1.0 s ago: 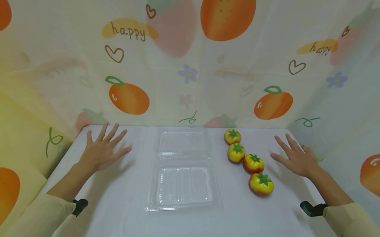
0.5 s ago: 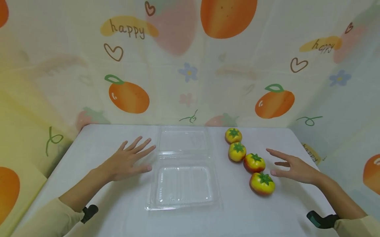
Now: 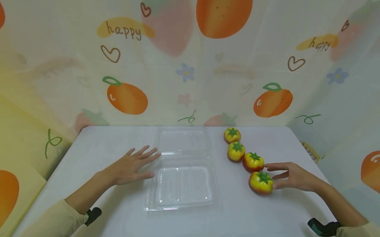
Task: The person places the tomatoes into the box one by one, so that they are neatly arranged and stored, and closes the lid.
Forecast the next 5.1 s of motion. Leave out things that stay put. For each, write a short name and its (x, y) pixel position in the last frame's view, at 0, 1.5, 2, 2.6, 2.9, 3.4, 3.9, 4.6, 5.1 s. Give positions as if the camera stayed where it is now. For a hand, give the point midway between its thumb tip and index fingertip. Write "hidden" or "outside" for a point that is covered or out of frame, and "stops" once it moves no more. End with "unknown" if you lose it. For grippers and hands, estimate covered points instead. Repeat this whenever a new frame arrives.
yellow-red tomato: (261, 183) (244, 163) (217, 159) (194, 165) (186, 169) (175, 176) (168, 176) (167, 173) (168, 172)
right hand: (262, 174) (242, 161) (216, 159) (193, 164) (184, 168) (174, 175) (165, 175) (166, 170) (195, 163)

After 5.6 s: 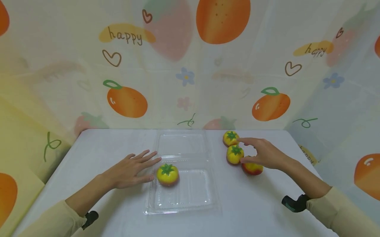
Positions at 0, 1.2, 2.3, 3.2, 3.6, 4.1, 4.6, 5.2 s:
yellow-red tomato: (252, 167) (252, 166) (253, 167) (250, 162) (232, 161) (206, 168) (186, 180) (173, 190)
right hand: (235, 151) (249, 163) (250, 165) (246, 161) (228, 162) (203, 169) (184, 180) (171, 189)

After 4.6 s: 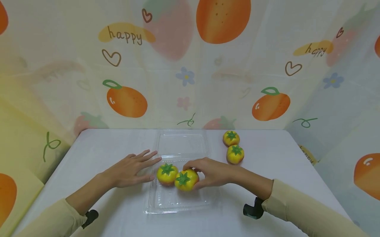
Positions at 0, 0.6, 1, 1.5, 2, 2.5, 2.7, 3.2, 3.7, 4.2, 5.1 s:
yellow-red tomato: (186, 180) (173, 191) (168, 196) stops
right hand: (184, 180) (171, 189) (165, 194) (165, 194) (179, 184) (211, 148) (220, 142) (232, 142) (233, 150) (231, 151) (232, 153)

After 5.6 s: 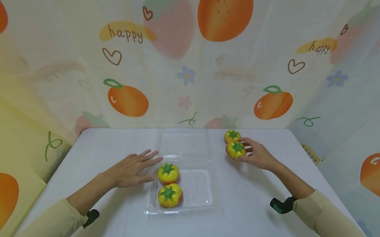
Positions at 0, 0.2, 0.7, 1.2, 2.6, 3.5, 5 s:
yellow-red tomato: (236, 150) (232, 150) (217, 153) (207, 162) (197, 174) stops
right hand: (233, 149) (229, 149) (215, 153) (204, 161) (193, 173) (205, 148) (231, 136)

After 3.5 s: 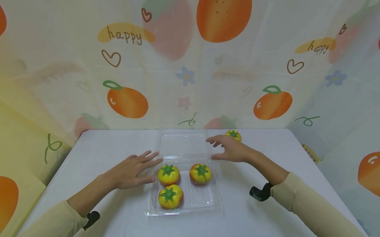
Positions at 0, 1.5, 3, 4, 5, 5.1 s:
yellow-red tomato: (233, 136) (233, 138) (229, 141) (207, 174) (201, 195) (201, 195)
right hand: (205, 149) (231, 137) (227, 142) (204, 173) (196, 194) (196, 195)

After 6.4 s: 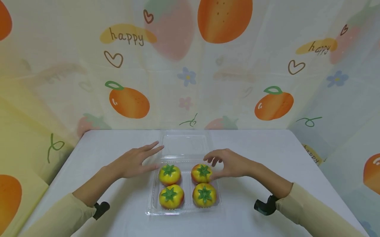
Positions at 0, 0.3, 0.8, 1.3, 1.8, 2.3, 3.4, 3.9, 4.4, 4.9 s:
clear plastic clamshell box: (186, 172) (186, 172) (186, 172) (186, 170) (185, 167) (186, 166) (188, 168) (188, 175) (188, 180) (188, 182)
left hand: (158, 156) (156, 140) (150, 143) (152, 141) (151, 139) (153, 143) (153, 153) (152, 157) (152, 160) (151, 168)
right hand: (203, 169) (209, 143) (209, 141) (209, 136) (211, 132) (211, 136) (214, 151) (217, 158) (215, 162) (217, 170)

